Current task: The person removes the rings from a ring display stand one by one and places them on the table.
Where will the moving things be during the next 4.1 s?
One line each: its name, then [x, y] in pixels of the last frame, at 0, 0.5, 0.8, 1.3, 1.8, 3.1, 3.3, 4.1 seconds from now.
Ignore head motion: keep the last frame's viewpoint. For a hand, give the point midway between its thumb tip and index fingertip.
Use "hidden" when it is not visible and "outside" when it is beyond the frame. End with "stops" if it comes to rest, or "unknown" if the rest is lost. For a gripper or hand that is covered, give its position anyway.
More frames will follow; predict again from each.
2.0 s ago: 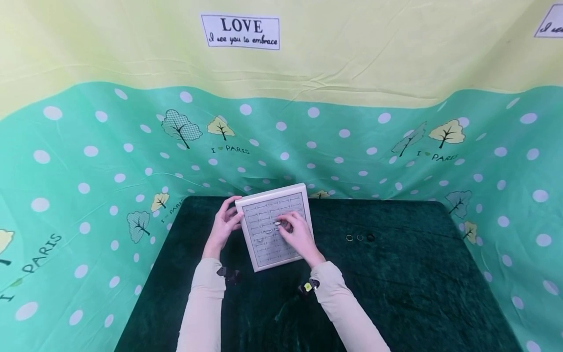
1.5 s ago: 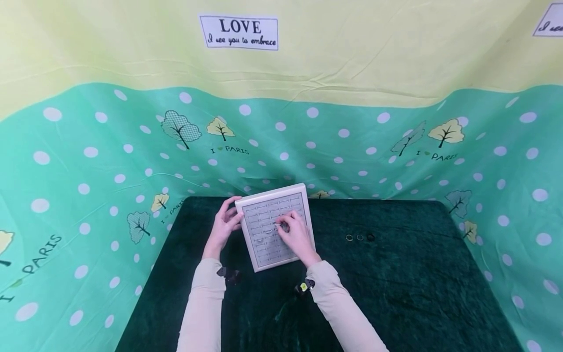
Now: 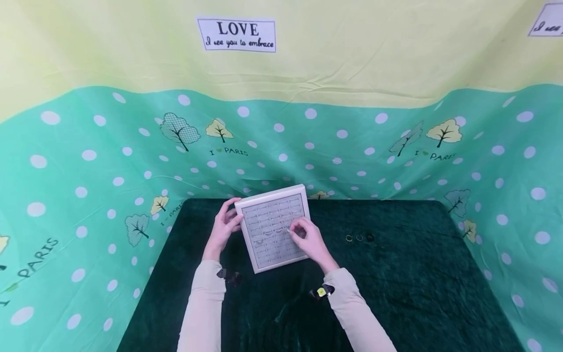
gold band ring: [289, 231] [308, 236] [318, 238] [336, 240] [345, 245] [350, 250] stops
right hand: [287, 233] [309, 238] [317, 241] [335, 243] [345, 248] [348, 251] [346, 248] [306, 234]

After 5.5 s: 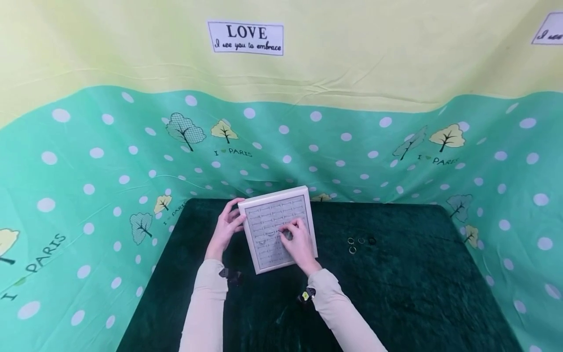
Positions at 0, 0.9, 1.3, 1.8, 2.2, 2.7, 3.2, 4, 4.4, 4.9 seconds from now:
silver ring: [281, 232] [287, 236] [300, 237] [320, 235] [337, 235] [357, 243] [364, 252] stops
right hand: [276, 234] [284, 238] [297, 239] [319, 238] [335, 237] [356, 246] [363, 254] [362, 252] [351, 245] [317, 239]

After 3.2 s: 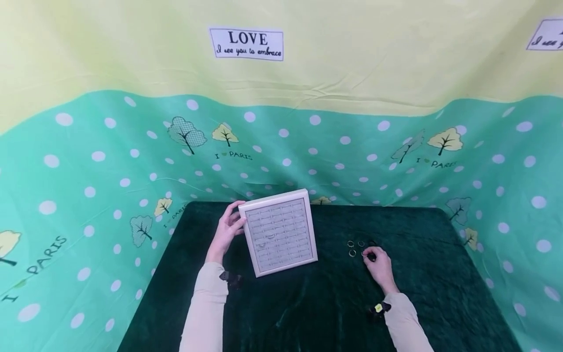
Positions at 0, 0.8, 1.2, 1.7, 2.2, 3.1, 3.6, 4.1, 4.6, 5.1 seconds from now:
right hand: [363, 257] [362, 255] [350, 247] [316, 241] [288, 239] [267, 239] [266, 238] [267, 241] [268, 244] [276, 244]

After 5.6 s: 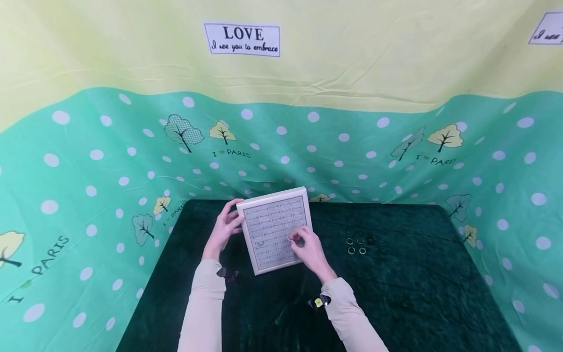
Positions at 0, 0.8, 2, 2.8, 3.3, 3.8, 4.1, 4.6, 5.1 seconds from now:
thin silver ring: [291, 239] [331, 237] [371, 252] stops
right hand: [287, 243] [329, 241] [370, 255] [369, 252] [352, 250] [325, 249] [313, 241] [288, 242] [267, 244]

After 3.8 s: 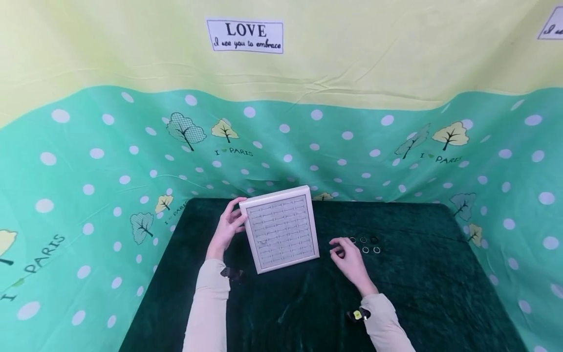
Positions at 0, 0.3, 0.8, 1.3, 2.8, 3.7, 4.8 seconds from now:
ornate silver ring: [263, 242] [263, 242] [263, 242] [263, 242] [264, 242] [279, 245] [324, 244]
right hand: [328, 249] [315, 240] [290, 241] [269, 243] [259, 247] [273, 247] [322, 250]

